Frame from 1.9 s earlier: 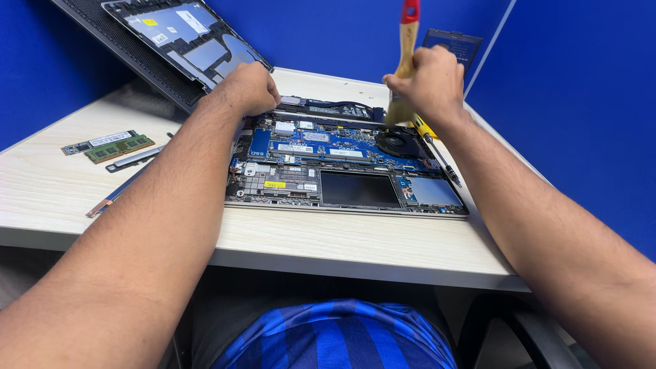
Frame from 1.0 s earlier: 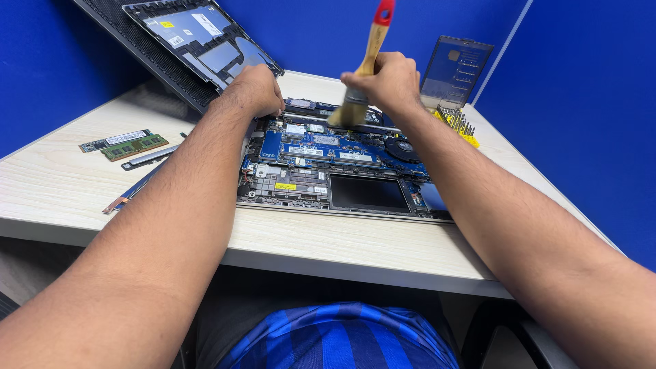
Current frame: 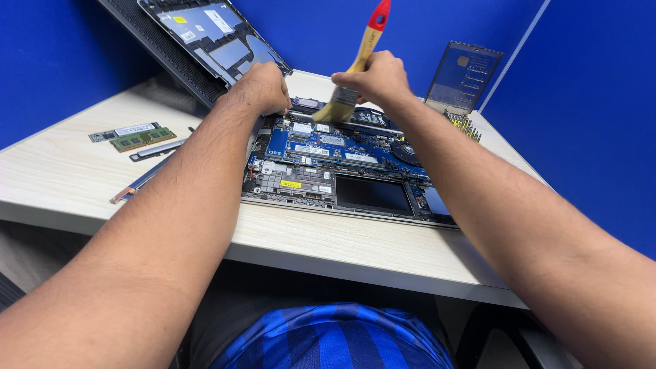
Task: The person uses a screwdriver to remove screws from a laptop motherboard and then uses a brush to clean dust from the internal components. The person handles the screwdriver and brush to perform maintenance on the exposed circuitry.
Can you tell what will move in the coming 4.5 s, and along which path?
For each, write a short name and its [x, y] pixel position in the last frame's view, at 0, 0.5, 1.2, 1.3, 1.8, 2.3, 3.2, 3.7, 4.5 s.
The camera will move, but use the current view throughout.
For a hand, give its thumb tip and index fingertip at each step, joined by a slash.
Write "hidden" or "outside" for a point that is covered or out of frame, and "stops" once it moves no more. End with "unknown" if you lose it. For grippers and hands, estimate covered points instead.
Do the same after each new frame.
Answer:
wooden paintbrush with red tip: [358, 66] [362, 58] [346, 41] [343, 46] [359, 68] [385, 88] [413, 106] [434, 99] [441, 109]
left hand: [285, 110]/[287, 105] [286, 108]/[289, 105] [272, 101]/[289, 104] [275, 102]/[292, 103] [282, 114]/[288, 111] [312, 132]/[313, 132] [339, 128]/[341, 121] [322, 129]/[326, 127] [332, 141]/[328, 141]
right hand: [336, 80]/[356, 79] [343, 62]/[357, 65] [338, 46]/[339, 41] [336, 50]/[337, 44] [348, 77]/[352, 66] [372, 95]/[371, 92] [405, 104]/[399, 106] [437, 91]/[429, 102] [434, 102]/[435, 107]

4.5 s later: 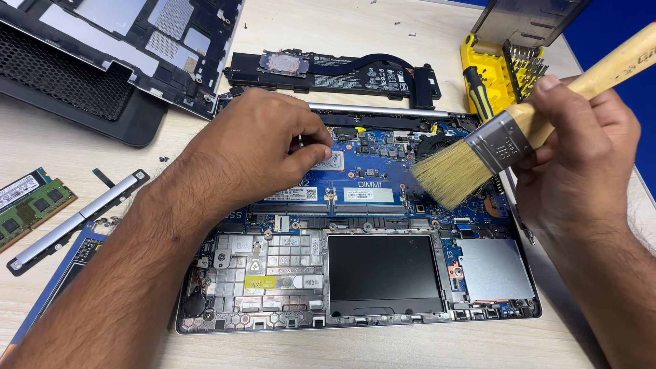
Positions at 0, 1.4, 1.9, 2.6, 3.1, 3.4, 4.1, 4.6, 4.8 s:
wooden paintbrush with red tip: [559, 106] outside [277, 30] [294, 119] [403, 152] [437, 157] [456, 158] [573, 133] [559, 118]
left hand: [324, 153]/[318, 147] [216, 103]/[222, 91] [213, 89]/[216, 90] [212, 91]/[220, 86] [214, 87]/[224, 86] [274, 117]/[270, 89] [286, 136]/[283, 110] [282, 129]/[282, 108] [282, 128]/[282, 110]
right hand: [548, 89]/[542, 93] outside [235, 29]/[267, 47] [224, 123]/[255, 135] [344, 167]/[354, 172] [379, 173]/[391, 185] [391, 160]/[403, 172] [524, 129]/[515, 136] [499, 110]/[495, 108]

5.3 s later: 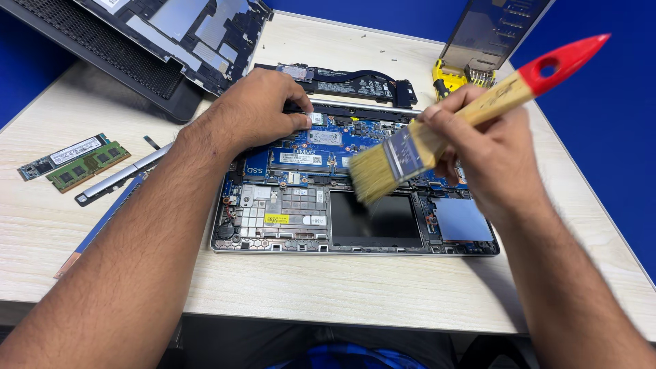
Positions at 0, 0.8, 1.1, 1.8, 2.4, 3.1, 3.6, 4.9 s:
wooden paintbrush with red tip: [466, 118] [507, 162] [536, 136] [593, 137] [557, 137] [545, 159] [605, 176] [605, 176]
yellow and black screwdriver: [469, 127] [469, 127] [469, 127] [469, 127] [469, 127] [469, 127] [468, 127] [493, 36]
right hand: [429, 113]/[434, 123] [448, 167]/[452, 172] [478, 127]/[478, 140] [554, 114]/[551, 130] [511, 123]/[539, 114] [522, 148]/[547, 148] [458, 144]/[473, 155] [457, 90]/[449, 85]

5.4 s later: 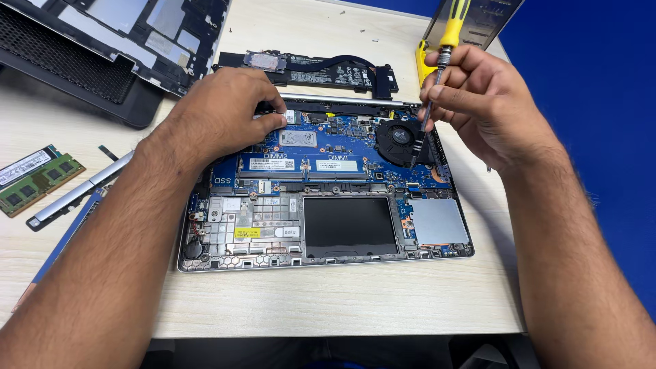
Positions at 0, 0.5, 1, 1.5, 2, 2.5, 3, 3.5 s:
yellow and black screwdriver: [443, 62] [450, 63] [465, 67] [545, 79] [541, 84] [539, 85] [530, 81] [538, 86]
left hand: [283, 124]/[276, 114] [288, 123]/[280, 107] [326, 117]/[317, 108] [459, 135]/[452, 123] [457, 129]/[444, 120] [452, 140]/[448, 134] [462, 141]/[460, 133] [484, 138]/[479, 137]
right hand: [433, 86]/[430, 62] [436, 91]/[437, 61] [464, 91]/[460, 73] [507, 91]/[504, 82] [505, 95]/[501, 90] [506, 95]/[499, 87] [492, 96]/[492, 79] [506, 104]/[530, 51]

